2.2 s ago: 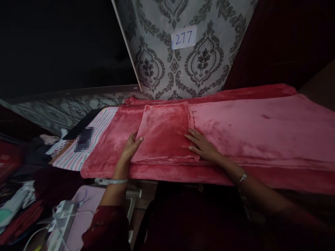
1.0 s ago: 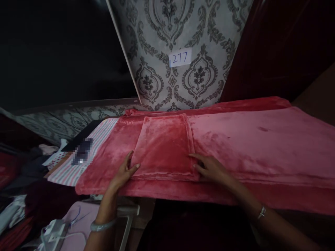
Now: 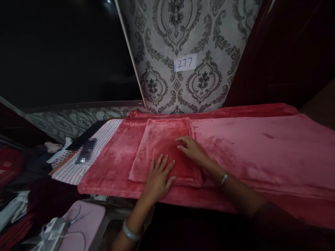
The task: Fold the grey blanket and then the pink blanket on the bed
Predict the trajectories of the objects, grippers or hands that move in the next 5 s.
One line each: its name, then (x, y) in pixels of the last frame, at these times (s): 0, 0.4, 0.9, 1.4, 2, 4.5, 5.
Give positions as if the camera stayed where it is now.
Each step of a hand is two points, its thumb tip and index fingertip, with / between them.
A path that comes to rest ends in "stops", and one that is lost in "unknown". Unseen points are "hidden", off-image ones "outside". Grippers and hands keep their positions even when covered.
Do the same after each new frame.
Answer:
pink fleece blanket: (221, 151) (221, 151) (221, 151) (221, 151) (221, 151) (191, 149) (183, 152)
left hand: (172, 176)/(174, 160) (172, 177)/(175, 163) (172, 177)/(175, 163) (168, 181)/(174, 173) (162, 142)/(157, 134) (146, 162)/(144, 152) (141, 168)/(139, 157)
right hand: (180, 147)/(175, 143) (178, 148)/(175, 146) (187, 138)/(183, 141) (176, 161)/(175, 149) (174, 146)/(176, 135) (157, 128)/(157, 127) (160, 110)/(162, 108)

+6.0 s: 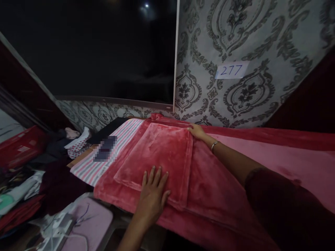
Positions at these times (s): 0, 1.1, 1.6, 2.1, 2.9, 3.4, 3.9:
pink fleece blanket: (219, 176) (219, 177) (219, 169) stops
left hand: (165, 188)/(168, 172) (182, 195)/(186, 187) (162, 153)/(159, 142) (160, 151)/(157, 142) (165, 129)/(163, 123) (166, 131)/(162, 126) (163, 139)/(160, 133)
right hand: (187, 129)/(186, 126) (189, 135)/(190, 127) (169, 156)/(174, 140) (168, 161)/(173, 146) (178, 135)/(180, 126) (178, 139)/(184, 131) (173, 156)/(179, 141)

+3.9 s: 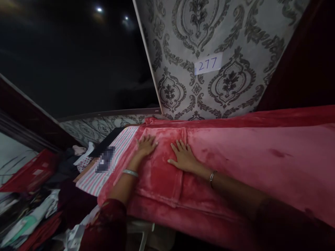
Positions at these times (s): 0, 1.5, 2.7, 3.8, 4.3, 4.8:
left hand: (157, 142)/(154, 137) (185, 143)/(183, 132) (229, 149)/(222, 136) (214, 145)/(211, 135) stops
right hand: (167, 158)/(172, 142) (271, 166)/(267, 151) outside (317, 125)/(318, 119) (332, 124)/(333, 129) outside

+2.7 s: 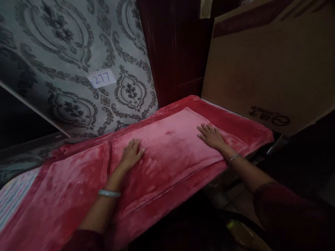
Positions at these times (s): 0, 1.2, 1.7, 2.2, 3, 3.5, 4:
right hand: (198, 135)/(198, 128) (183, 114)/(183, 110) (187, 112)/(189, 114) (194, 114)/(198, 116) (217, 131)/(218, 131) (219, 127)/(222, 133) (216, 129)/(225, 131)

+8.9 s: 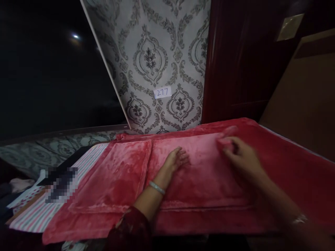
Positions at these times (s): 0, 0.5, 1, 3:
pink fleece blanket: (175, 176) (157, 173) (173, 175) (157, 169)
left hand: (181, 148)/(184, 149) (173, 170)/(172, 170) (184, 139)/(177, 134) unknown
right hand: (227, 148)/(223, 143) (190, 195)/(178, 191) (199, 199)/(186, 193) (220, 201)/(216, 179)

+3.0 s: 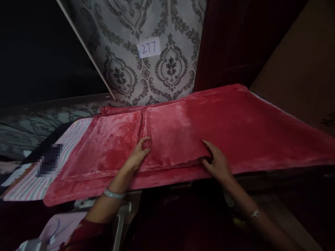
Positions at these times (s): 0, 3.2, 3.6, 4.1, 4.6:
pink fleece blanket: (147, 138) (160, 143) stops
right hand: (203, 158)/(202, 141) (208, 155)/(195, 142) (188, 160)/(171, 150) (181, 160)/(171, 147) (161, 131)/(158, 127)

